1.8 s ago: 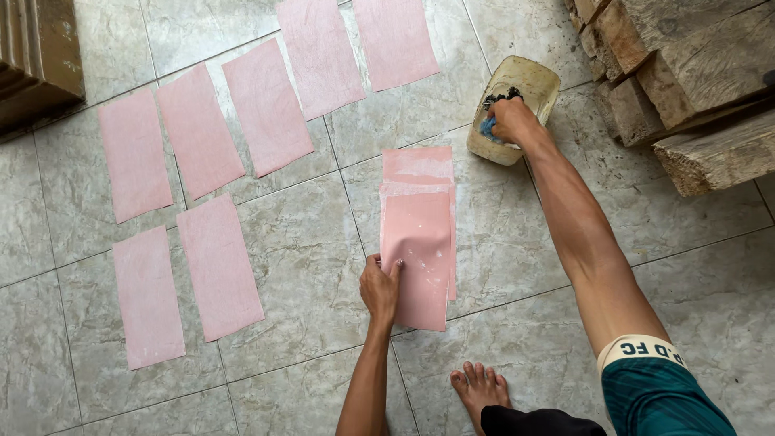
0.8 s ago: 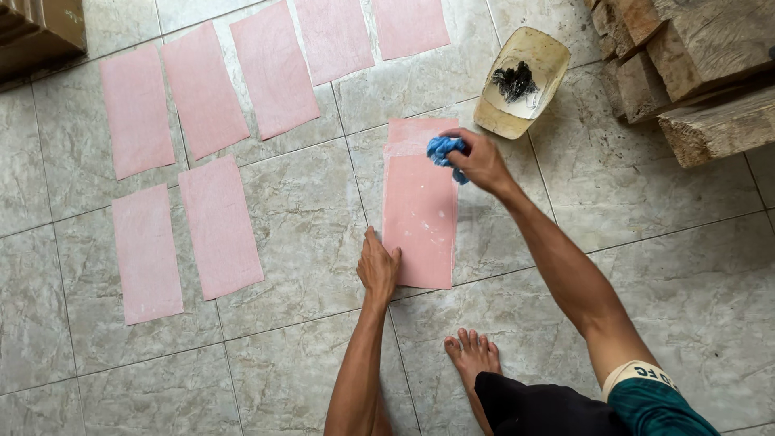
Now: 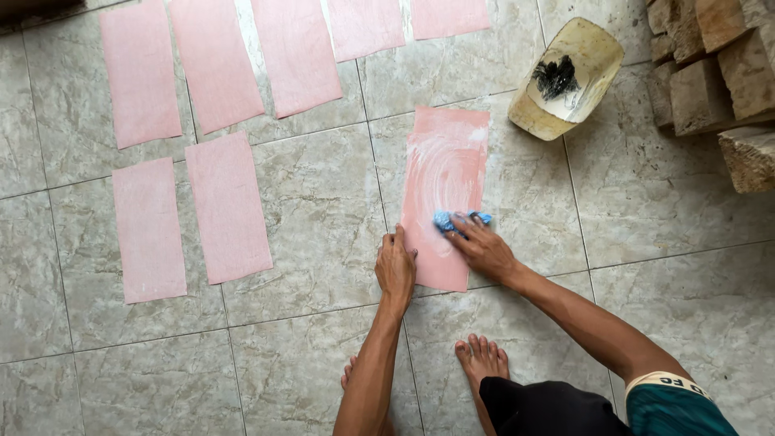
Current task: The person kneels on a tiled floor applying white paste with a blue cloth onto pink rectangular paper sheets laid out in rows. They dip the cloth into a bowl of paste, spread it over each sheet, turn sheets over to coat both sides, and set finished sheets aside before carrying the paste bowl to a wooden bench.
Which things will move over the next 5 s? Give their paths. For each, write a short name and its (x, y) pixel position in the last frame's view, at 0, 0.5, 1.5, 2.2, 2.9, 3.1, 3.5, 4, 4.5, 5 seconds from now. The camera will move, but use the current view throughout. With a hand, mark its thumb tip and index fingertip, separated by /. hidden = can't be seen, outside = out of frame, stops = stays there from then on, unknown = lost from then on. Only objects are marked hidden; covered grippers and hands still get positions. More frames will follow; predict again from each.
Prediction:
blue cloth: (458, 220) (445, 204) (447, 134) (414, 257) (431, 228) (439, 285) (426, 245) (473, 276) (472, 275) (412, 162)
pink rectangular paper sheet: (441, 218) (440, 211) (440, 211) (437, 200) (437, 191) (432, 206) (436, 207) (437, 207) (436, 207) (432, 211)
left hand: (414, 251)/(398, 225) (414, 252)/(397, 227) (410, 249)/(389, 233) (393, 271)/(379, 265) (395, 270)/(381, 263) (389, 265)/(380, 257) (402, 271)/(382, 264) (402, 270)/(383, 263) (397, 273)/(384, 266) (394, 275)/(383, 269)
right hand: (459, 242)/(446, 230) (445, 210)/(427, 203) (431, 150)/(430, 128) (414, 279)/(403, 259) (428, 257)/(415, 240) (448, 308)/(422, 290) (429, 265)/(409, 254) (473, 286)/(450, 276) (471, 304)/(451, 293) (413, 172)/(389, 166)

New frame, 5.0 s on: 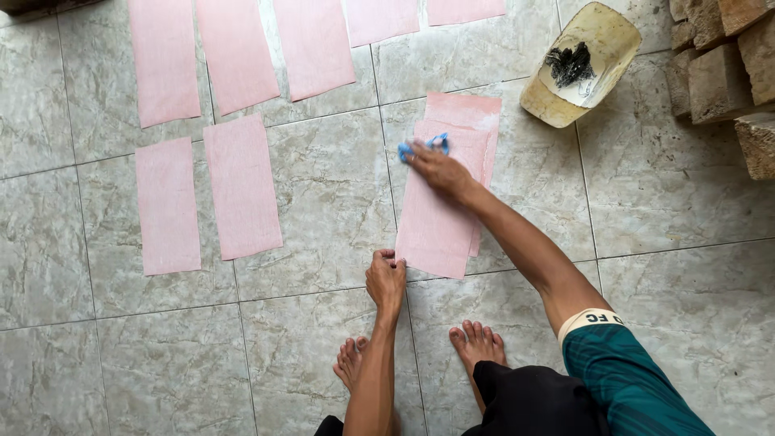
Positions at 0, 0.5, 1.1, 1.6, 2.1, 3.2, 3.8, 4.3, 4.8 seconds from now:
blue cloth: (423, 148) (478, 143) (500, 250) (499, 250) (471, 251) (465, 249) (461, 249) (460, 248) (593, 44)
pink rectangular paper sheet: (441, 197) (443, 198) (438, 199) (282, 107) (303, 182) (313, 181) stops
left hand: (400, 260)/(390, 254) (401, 262)/(392, 256) (403, 208)/(409, 213) (225, 132)/(233, 142) (324, 238)/(302, 223) (316, 236)/(299, 210) (313, 234)/(294, 212) (327, 243)/(316, 248) (428, 241)/(403, 222)
right hand: (423, 157)/(399, 150) (477, 167)/(457, 141) (505, 267)/(494, 247) (502, 266)/(496, 246) (478, 267)/(471, 249) (471, 266)/(464, 249) (467, 266)/(461, 249) (467, 264)/(461, 247) (588, 49)/(589, 34)

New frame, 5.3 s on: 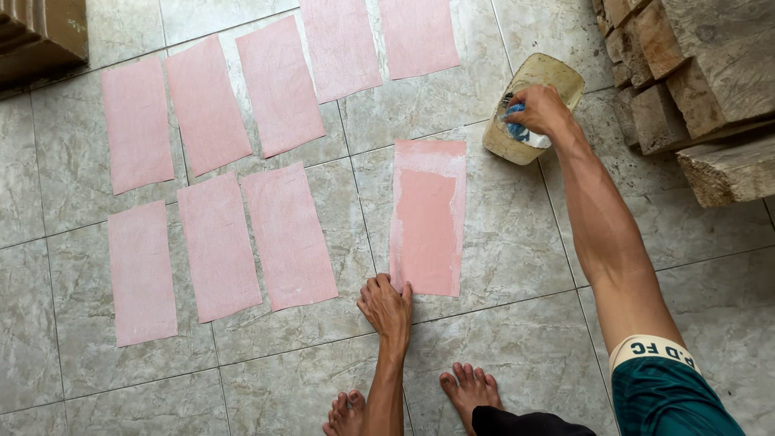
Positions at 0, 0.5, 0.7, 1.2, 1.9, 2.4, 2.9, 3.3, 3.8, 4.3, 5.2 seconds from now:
blue cloth: (516, 120) (507, 115) (438, 190) (416, 176) (433, 148) (445, 171) (404, 139) (423, 248) (432, 272) (436, 254) (514, 99)
left hand: (406, 287)/(389, 280) (398, 288)/(385, 265) (400, 283)/(396, 264) (399, 289)/(397, 267) (398, 289)/(397, 267) (399, 286)/(397, 266) (398, 290)/(397, 269) (401, 288)/(397, 269) (402, 292)/(392, 283) (363, 295)/(361, 285) (369, 297)/(367, 288)
right hand: (503, 121)/(505, 108) (508, 113)/(508, 102) (435, 192)/(432, 182) (409, 205)/(408, 180) (413, 176)/(411, 151) (442, 172)/(445, 147) (395, 166)/(393, 144) (426, 272)/(414, 249) (436, 286)/(417, 268) (430, 284)/(416, 263) (512, 107)/(508, 107)

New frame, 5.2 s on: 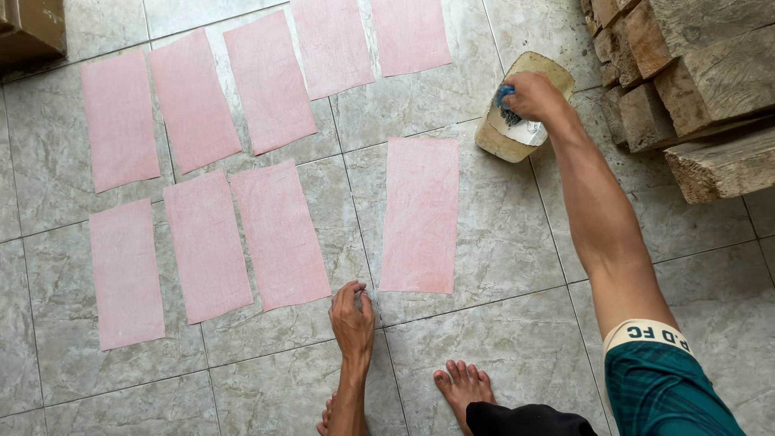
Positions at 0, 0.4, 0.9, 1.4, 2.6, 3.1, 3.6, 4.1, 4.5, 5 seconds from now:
blue cloth: (505, 97) (511, 116) (519, 106) (508, 109) (488, 142) (450, 195) (425, 270) (400, 252) (461, 162) (473, 290)
left hand: (363, 295)/(361, 286) (394, 280)/(392, 270) (655, 334)/(690, 313) (426, 317)/(422, 301) (397, 307)/(389, 285) (392, 313)/(390, 290) (384, 308)/(386, 291) (383, 294)/(373, 281) (394, 292)/(377, 279) (411, 266)/(406, 263)
right hand: (504, 106)/(499, 105) (514, 118)/(509, 111) (517, 109)/(520, 98) (503, 117)/(502, 110) (475, 138)/(480, 135) (437, 221)/(424, 201) (443, 286)/(421, 271) (401, 269)/(375, 261) (453, 174)/(447, 148) (477, 307)/(467, 285)

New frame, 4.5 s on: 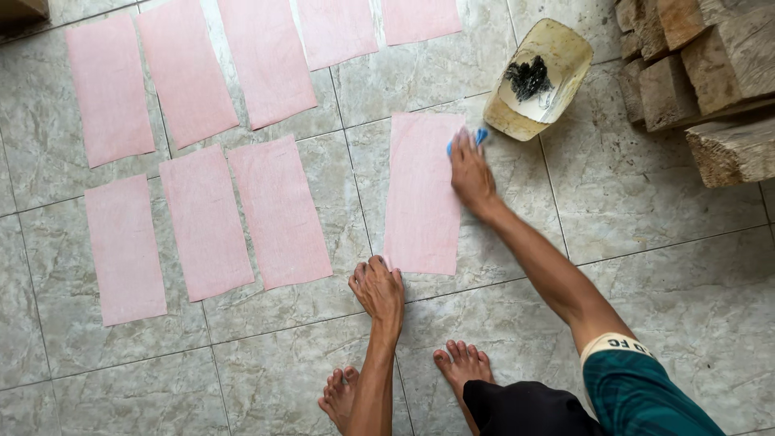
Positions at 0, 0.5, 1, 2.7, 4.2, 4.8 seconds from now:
blue cloth: (467, 139) (476, 271) (471, 259) (468, 252) (528, 87) (528, 87)
yellowish plastic paste bowl: (538, 79) (538, 79) (538, 79) hidden (544, 77) outside
pink rectangular paper sheet: (424, 194) (433, 192) (334, 185) (21, 229) outside hidden
left hand: (396, 271)/(379, 258) (414, 246)/(409, 243) (241, 149)/(268, 169) (48, 279)/(47, 279) (204, 194)/(214, 167) unknown
right hand: (459, 152)/(454, 124) (479, 288)/(470, 266) (471, 267)/(466, 249) (460, 240)/(468, 229) (565, 99)/(553, 107) unknown

